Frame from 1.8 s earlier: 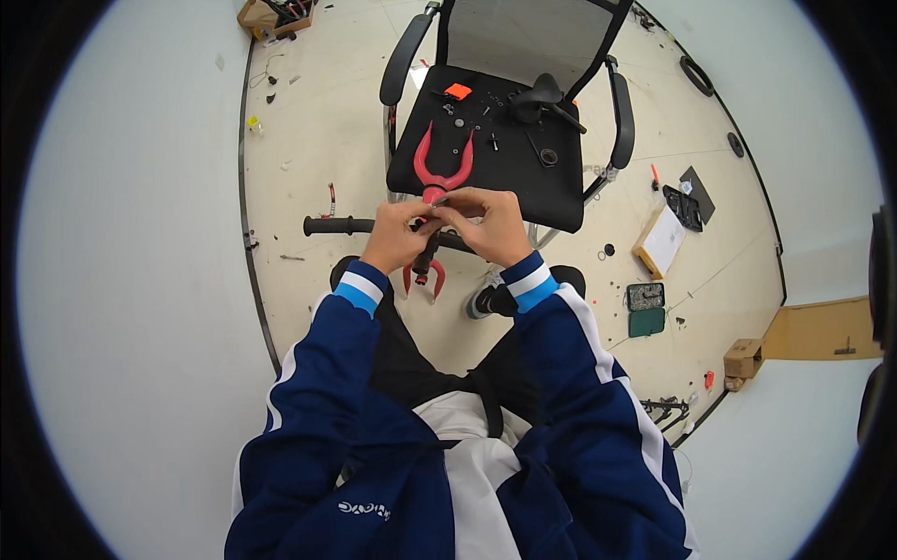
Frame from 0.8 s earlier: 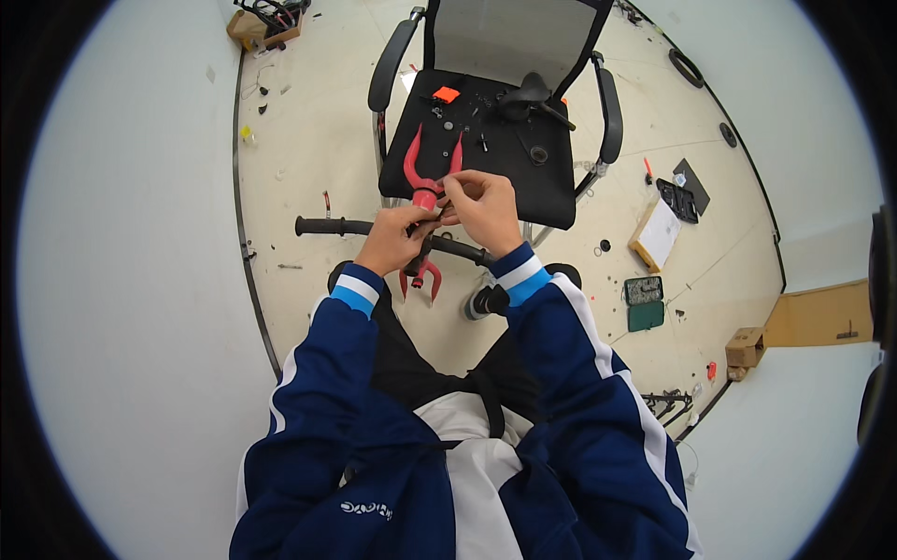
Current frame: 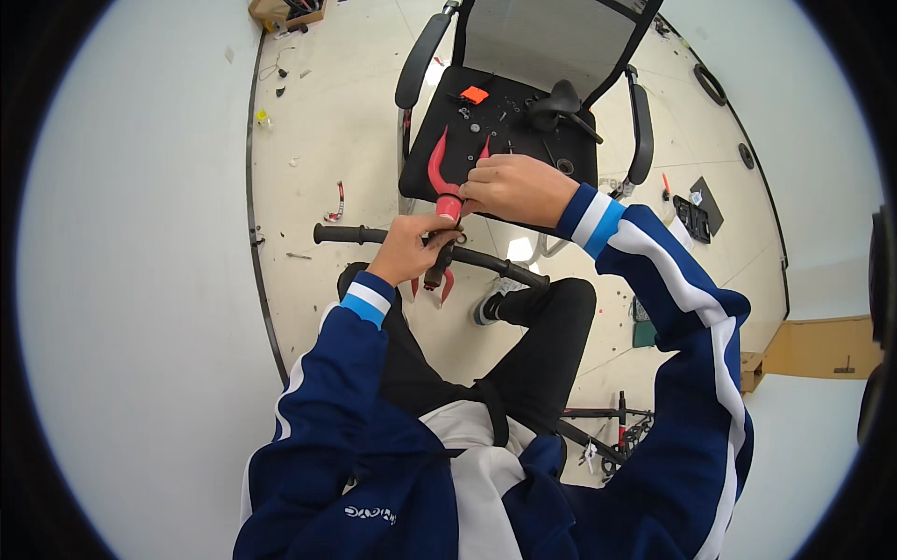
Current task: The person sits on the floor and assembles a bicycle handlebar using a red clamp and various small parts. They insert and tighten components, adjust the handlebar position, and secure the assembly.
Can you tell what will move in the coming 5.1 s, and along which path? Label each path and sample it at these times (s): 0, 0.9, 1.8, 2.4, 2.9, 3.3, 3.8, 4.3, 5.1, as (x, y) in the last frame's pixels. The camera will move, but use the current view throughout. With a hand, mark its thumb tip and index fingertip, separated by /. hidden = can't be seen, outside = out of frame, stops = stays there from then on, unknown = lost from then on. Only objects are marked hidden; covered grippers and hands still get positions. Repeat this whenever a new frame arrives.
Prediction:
thin hex key: (460, 217) (452, 189) (442, 206) (447, 200) (449, 202) (444, 212) (440, 217) (444, 215) (431, 219)
left hand: (454, 234)/(456, 224) (437, 217)/(440, 206) (428, 232)/(419, 235) (438, 232)/(436, 223) (439, 231)/(439, 224) (438, 233)/(437, 224) (437, 232)/(438, 223) (437, 233)/(439, 223) (425, 236)/(428, 232)
right hand: (472, 211)/(468, 192) (450, 191)/(452, 177) (446, 193)/(447, 178) (442, 216)/(443, 214) (449, 213)/(449, 193) (465, 204)/(467, 193) (443, 204)/(463, 216) (459, 203)/(432, 215) (433, 227)/(422, 225)

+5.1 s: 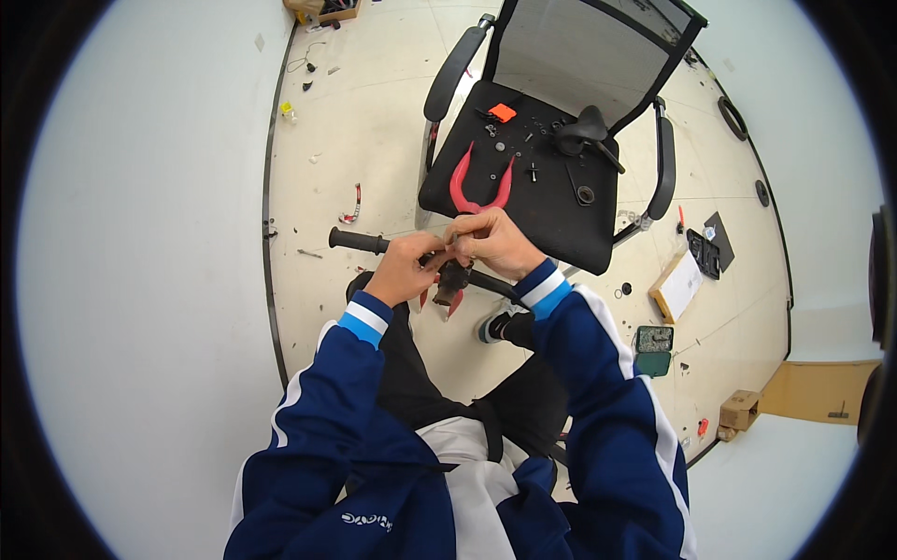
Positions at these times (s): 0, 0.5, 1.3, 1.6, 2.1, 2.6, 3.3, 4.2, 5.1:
thin hex key: (451, 239) (456, 238) (446, 244) (443, 243) (436, 244) (438, 245) (430, 261) (480, 268) hidden
left hand: (443, 254)/(446, 251) (445, 249)/(452, 245) (442, 260)/(448, 254) (440, 263)/(442, 255) (438, 267)/(441, 256) (438, 264)/(441, 259) (438, 268)/(434, 255) (455, 280)/(449, 245) (457, 287)/(465, 279)
right hand: (453, 248)/(442, 244) (460, 239)/(444, 226) (457, 226)/(429, 230) (456, 221)/(426, 229) (449, 222)/(420, 234) (449, 224)/(423, 236) (432, 243)/(423, 260) (497, 256)/(470, 261) (490, 283)/(469, 288)

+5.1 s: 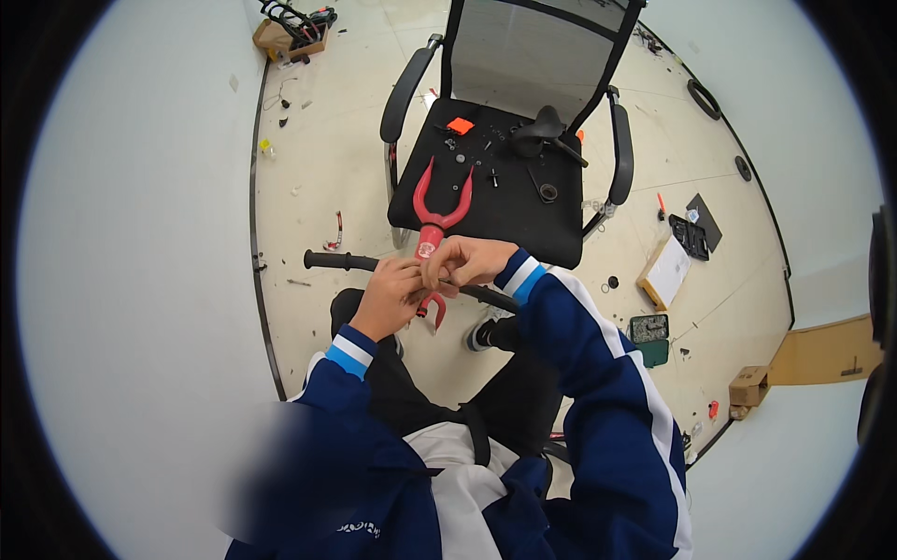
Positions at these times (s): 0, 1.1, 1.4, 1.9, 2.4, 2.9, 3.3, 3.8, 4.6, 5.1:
black handlebar with stem: (432, 280) (416, 277) (426, 277) (418, 276) (419, 268) (415, 289) (417, 305) (427, 325) (431, 324) (455, 351)
red bicycle frame with fork: (429, 242) (428, 243) (432, 245) (428, 244) (432, 241) (430, 249) (425, 258) (427, 274) (430, 272) (429, 281)
thin hex key: hidden (477, 224) (496, 200) (519, 171) stops
left hand: (425, 294)/(431, 285) (405, 277)/(425, 255) (409, 285)/(425, 270) (410, 285)/(399, 255) (358, 272)/(345, 268) (355, 290)/(335, 288) (349, 322)/(340, 316) (353, 333)/(343, 328) (374, 332)/(364, 330) (375, 332)/(358, 338)
right hand: (448, 283)/(431, 291) (472, 212)/(479, 235) (517, 188)/(520, 187) (482, 300)/(498, 289) (487, 291)/(497, 286) (487, 309)/(496, 303) (487, 327)/(495, 320) (484, 336)/(498, 324) (490, 332)/(497, 328) (508, 354)/(521, 346)

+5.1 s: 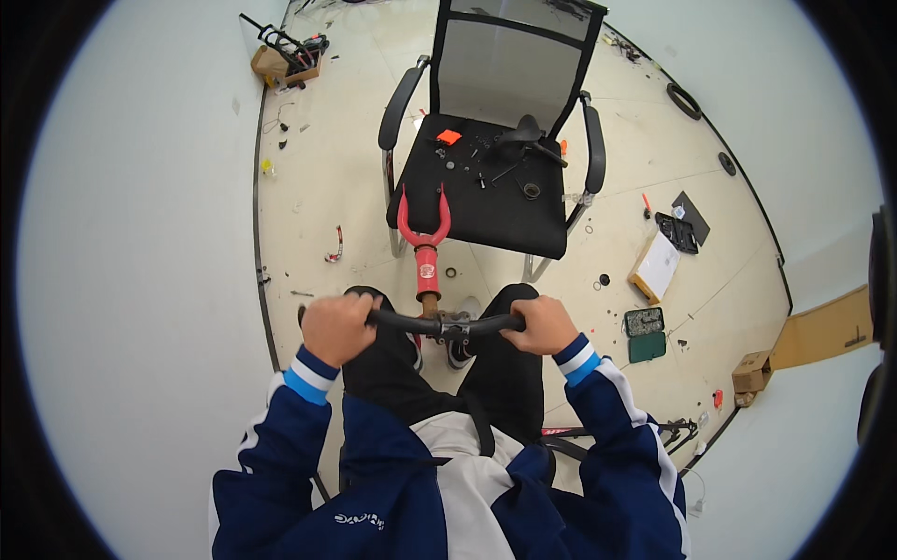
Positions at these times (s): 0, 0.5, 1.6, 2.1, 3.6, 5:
black handlebar with stem: (453, 328) (663, 272) (432, 316) (436, 334) (430, 291) (425, 290)
black spacer ring: (531, 189) (531, 189) (531, 189) (531, 189) (531, 189) (470, 326)
left hand: (378, 311)/(362, 317) (390, 305)/(388, 273) (368, 333)/(351, 324) (367, 328)/(352, 329) (363, 303)/(355, 289) (418, 351)/(411, 342)
right hand: (503, 332)/(514, 325) (594, 288)/(600, 308) (495, 327)/(504, 320) (496, 332)/(505, 324) (485, 301)/(492, 289) (478, 328)/(472, 308)

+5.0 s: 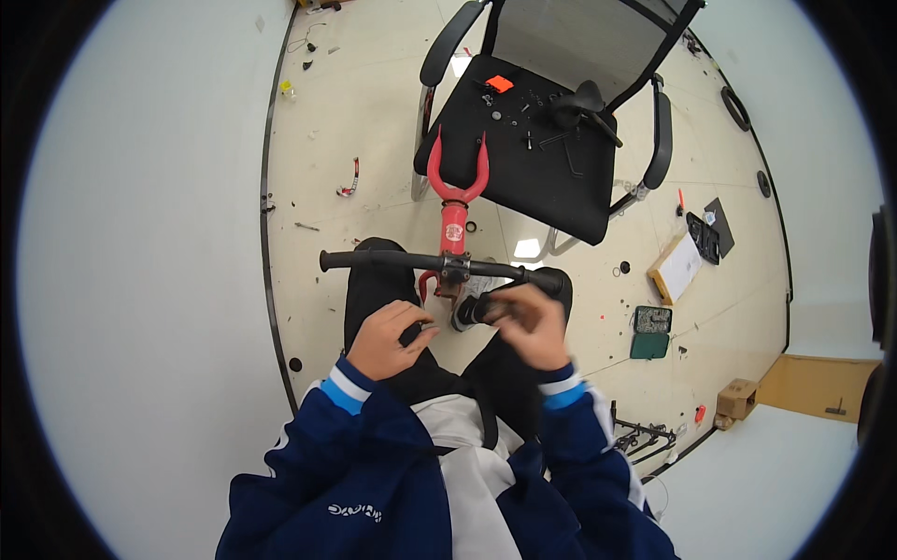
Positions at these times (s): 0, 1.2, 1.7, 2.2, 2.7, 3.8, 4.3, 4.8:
black spacer ring: (493, 311) (444, 290) (444, 287) hidden hidden hidden hidden hidden
bolt with top cap: (528, 139) (528, 139) (528, 139) (528, 139) (537, 166) (445, 303) (441, 290) (435, 294)
left hand: (431, 330)/(425, 320) (432, 287)/(430, 277) (425, 283)/(423, 282) (385, 309)/(387, 310) (399, 310)/(399, 307) (443, 306)/(442, 300) (436, 291)/(437, 288) (425, 289)/(429, 290)
right hand: (502, 314)/(498, 290) (458, 285)/(449, 282) (469, 291)/(460, 290) (533, 163)/(536, 168) (532, 180)/(532, 183) (446, 311)/(440, 311) (443, 294)/(437, 291) (443, 299)/(435, 294)

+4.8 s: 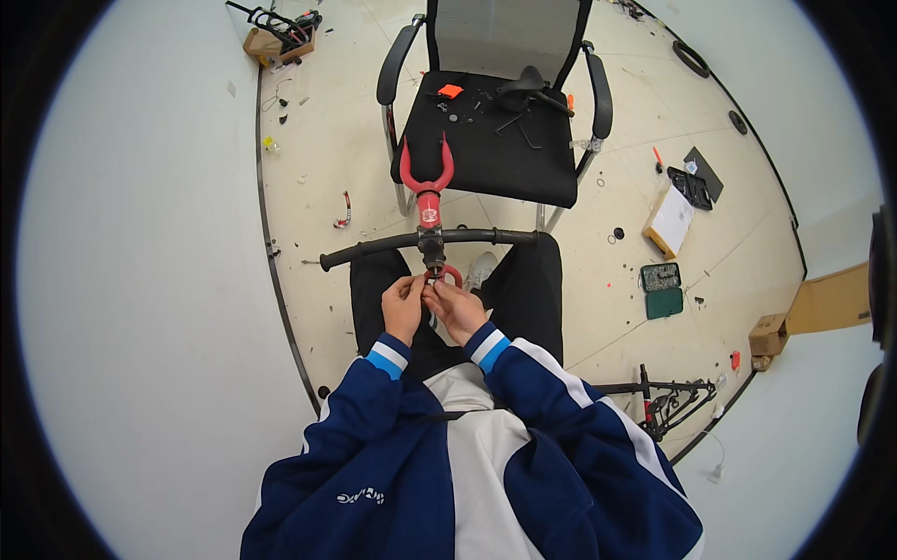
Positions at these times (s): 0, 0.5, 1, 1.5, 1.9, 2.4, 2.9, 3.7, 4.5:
larger black hex key: (526, 137) (526, 137) (526, 137) (526, 137) (526, 137) (526, 137) (526, 137) (526, 137) (517, 263)
left hand: (421, 276)/(426, 278) (430, 281)/(437, 284) (429, 282)/(437, 288) (440, 283)/(440, 289) (431, 279)/(434, 292) (440, 279)/(443, 286) (435, 278)/(439, 291) (439, 294)/(448, 298) (436, 282)/(448, 286)
right hand: (439, 282)/(431, 280) (443, 282)/(435, 288) (439, 285)/(427, 291) (435, 297)/(436, 294) (436, 292)/(443, 288) (447, 294)/(451, 290) (439, 293)/(440, 296) (542, 151)/(548, 150) (518, 270)/(518, 270)

